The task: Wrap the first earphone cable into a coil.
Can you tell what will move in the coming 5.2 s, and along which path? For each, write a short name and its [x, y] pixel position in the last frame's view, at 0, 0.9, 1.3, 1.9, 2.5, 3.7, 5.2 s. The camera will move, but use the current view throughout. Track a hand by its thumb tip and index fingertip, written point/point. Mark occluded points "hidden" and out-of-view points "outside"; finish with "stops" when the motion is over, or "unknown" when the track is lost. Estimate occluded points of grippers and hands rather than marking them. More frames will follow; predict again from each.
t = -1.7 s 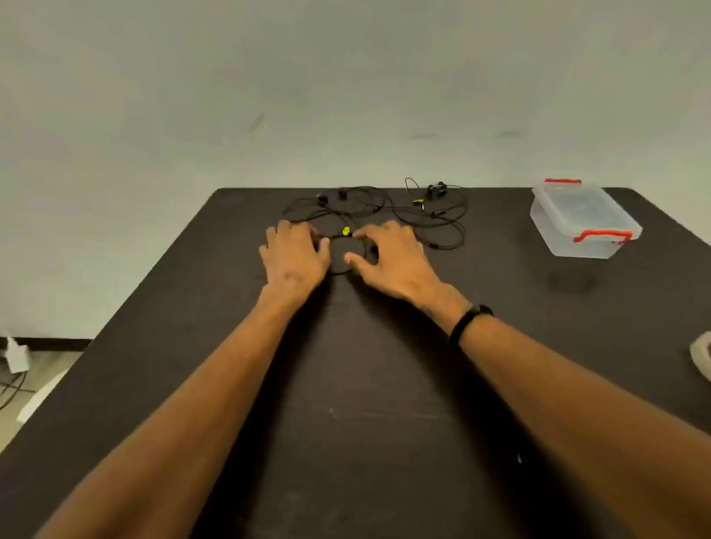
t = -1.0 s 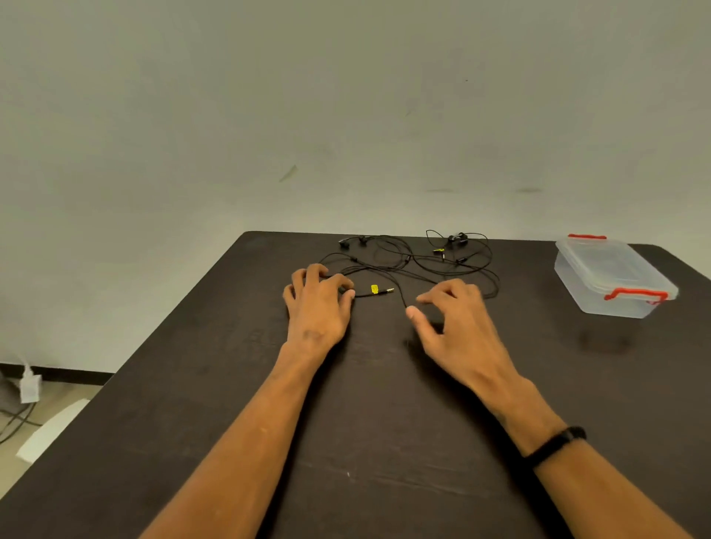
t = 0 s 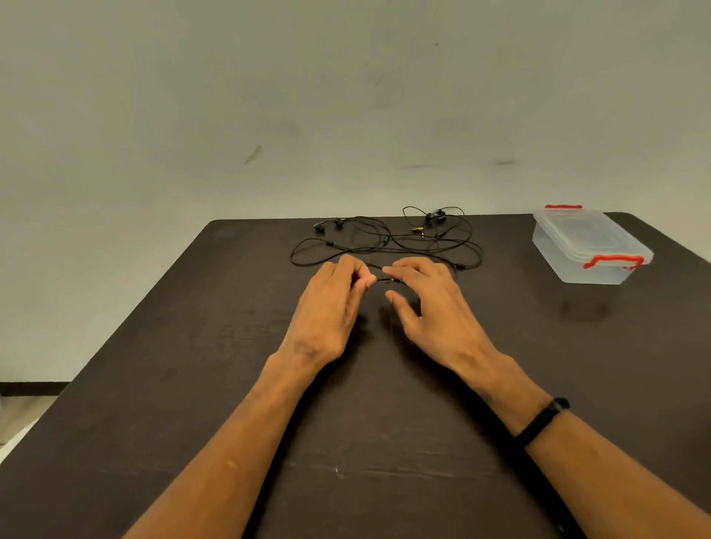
black wired earphones with yellow tag: [347, 249] [371, 256] [383, 252] [387, 249] [387, 258] [420, 283] [426, 288]
left hand: [370, 277]/[364, 284] [391, 280]/[385, 289] [410, 288]/[402, 297] [408, 284]/[399, 299] [425, 281]/[414, 293] [413, 280]/[402, 293] [422, 282]/[412, 282]
right hand: [391, 297]/[385, 271] [489, 287]/[488, 289] [421, 297]/[409, 284] [486, 264]/[477, 261] [438, 292]/[423, 271] [428, 294]/[458, 220] [429, 303]/[404, 284]

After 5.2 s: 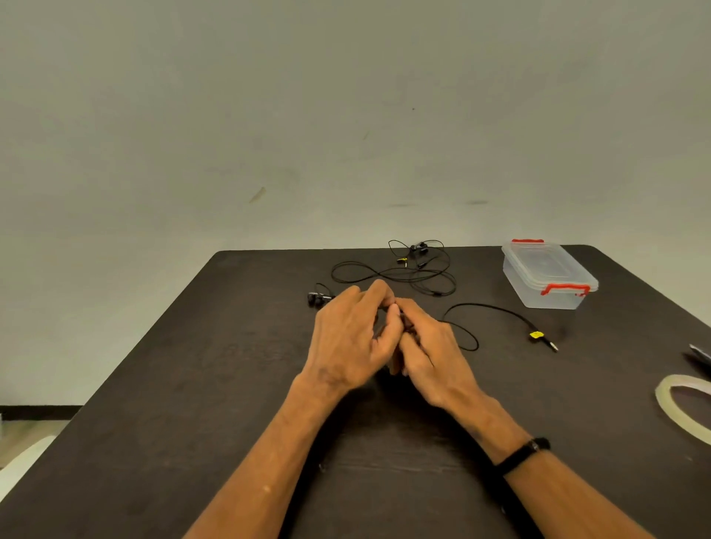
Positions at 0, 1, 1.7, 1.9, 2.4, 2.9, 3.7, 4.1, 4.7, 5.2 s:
black wired earphones with yellow tag: [398, 311] [389, 289] [375, 385] [368, 385] [360, 389] [407, 330] [443, 328] [374, 337] [406, 327] [390, 350]
left hand: [393, 306]/[386, 306] [315, 285]/[318, 302] [271, 294]/[293, 294] [276, 277]/[295, 289] [333, 287]/[325, 313] [358, 300]/[348, 324] [339, 295]/[344, 311] [326, 286]/[339, 291] [404, 300]/[415, 300] [372, 296]/[391, 285]
right hand: [400, 324]/[379, 308] [468, 291]/[452, 313] [464, 320]/[472, 295] [489, 288]/[497, 303] [403, 309]/[408, 314] [413, 308]/[413, 308] [463, 297]/[462, 294] [390, 311]/[391, 297] [393, 315]/[401, 310] [387, 333]/[375, 325]

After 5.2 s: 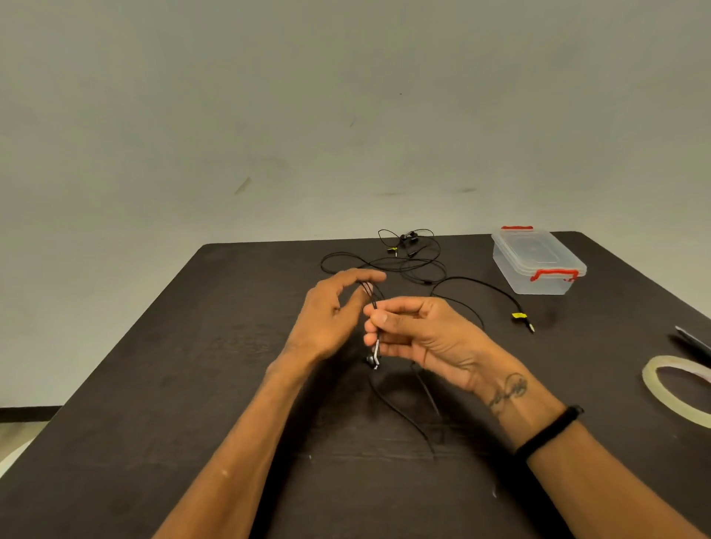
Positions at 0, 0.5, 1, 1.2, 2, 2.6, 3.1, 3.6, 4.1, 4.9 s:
black wired earphones with yellow tag: [380, 339] [379, 337] [427, 301] [430, 306] [409, 368] [387, 342] [383, 331] [401, 309] [404, 307] [407, 307]
left hand: [361, 284]/[380, 274] [376, 285]/[366, 320] [417, 305]/[388, 335] [411, 306]/[376, 336] [393, 288]/[363, 325] [358, 261]/[337, 310] [365, 265]/[357, 318] [398, 276]/[378, 270] [413, 316]/[395, 298] [418, 311]/[403, 295]
right hand: [377, 321]/[365, 314] [377, 295]/[362, 290] [457, 262]/[446, 251] [461, 265]/[452, 259] [393, 297]/[388, 320] [378, 301]/[372, 326] [388, 286]/[374, 291] [413, 272]/[397, 268] [420, 276]/[399, 271] [420, 280]/[401, 276]

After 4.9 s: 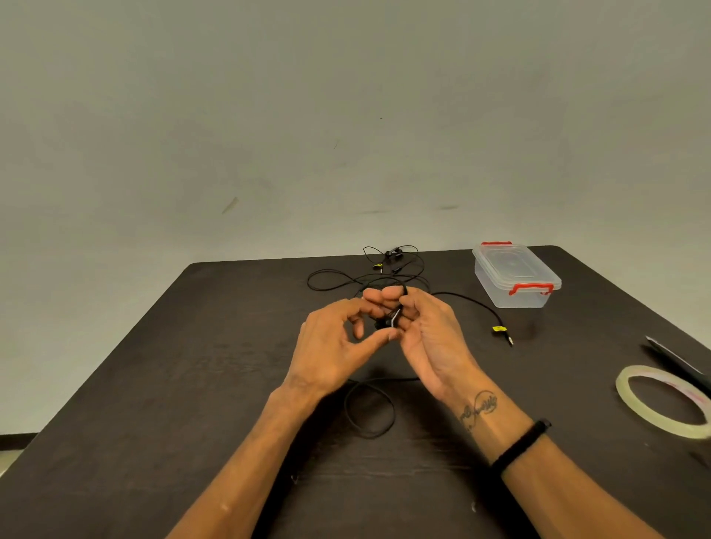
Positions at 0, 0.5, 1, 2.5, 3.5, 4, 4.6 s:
black wired earphones with yellow tag: [388, 323] [389, 328] [383, 341] [393, 343] [377, 395] [404, 325] [394, 349]
left hand: [398, 328]/[384, 312] [360, 285]/[356, 319] [360, 302]/[369, 302] [333, 297]/[329, 244] [389, 289]/[337, 320] [391, 326]/[382, 363] [385, 310]/[369, 346]
right hand: [400, 297]/[382, 293] [405, 293]/[398, 292] [389, 305]/[371, 305] [401, 301]/[380, 305] [361, 339]/[346, 361] [431, 267]/[424, 262] [406, 274]/[362, 325]

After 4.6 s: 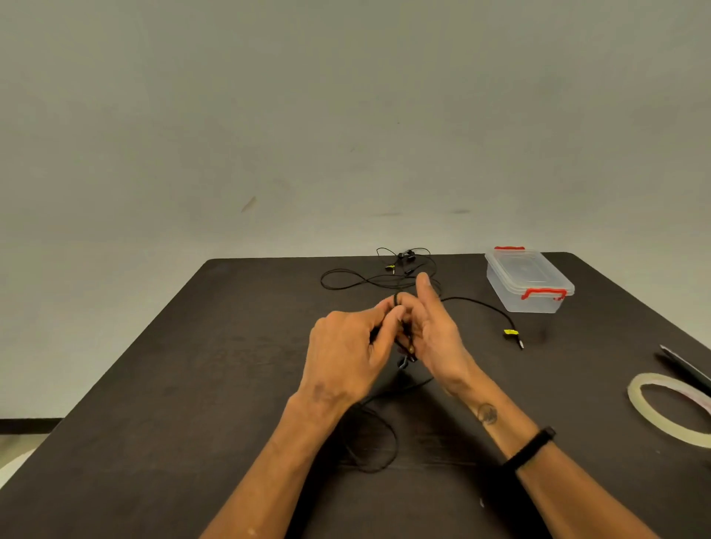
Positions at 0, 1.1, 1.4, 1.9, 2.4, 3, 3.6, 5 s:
black wired earphones with yellow tag: [405, 347] [402, 316] [426, 306] [395, 327] [369, 365] [412, 312] [415, 312] [409, 311]
left hand: [398, 309]/[381, 343] [381, 329]/[372, 362] [425, 348]/[408, 368] [362, 294]/[336, 337] [359, 284]/[330, 325] [388, 330]/[374, 370] [412, 328]/[387, 367] [406, 341]/[382, 379]
right hand: [419, 275]/[375, 323] [469, 257]/[396, 271] [501, 259]/[419, 263] [406, 279]/[364, 311] [378, 290]/[364, 372] [481, 255]/[416, 278] [429, 270]/[390, 297] [504, 248]/[416, 275]

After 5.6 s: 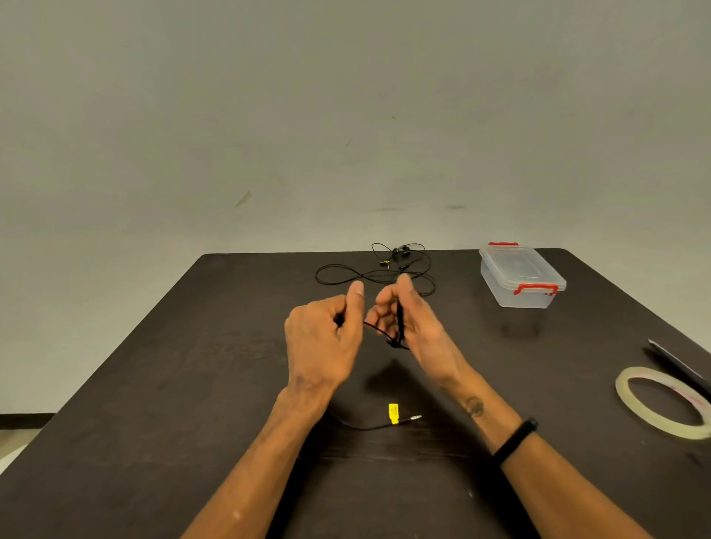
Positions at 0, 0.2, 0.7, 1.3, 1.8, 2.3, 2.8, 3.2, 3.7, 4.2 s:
black wired earphones with yellow tag: [399, 328] [383, 342] [361, 356] [410, 305] [395, 326] [368, 348] [390, 344] stops
left hand: [358, 283]/[335, 336] [351, 281]/[334, 336] [339, 271]/[315, 326] [389, 328]/[363, 364] [384, 304]/[357, 342] [364, 295]/[359, 316] [377, 316]/[380, 301] [387, 323]/[396, 314] [385, 305]/[400, 326] [386, 322]/[393, 334]
right hand: [398, 274]/[375, 304] [362, 301]/[363, 336] [384, 277]/[359, 365] [488, 252]/[417, 272] [415, 268]/[364, 316] [373, 294]/[388, 357] [399, 305]/[424, 322] [402, 304]/[427, 322] [404, 306]/[429, 324] [395, 297]/[422, 329]

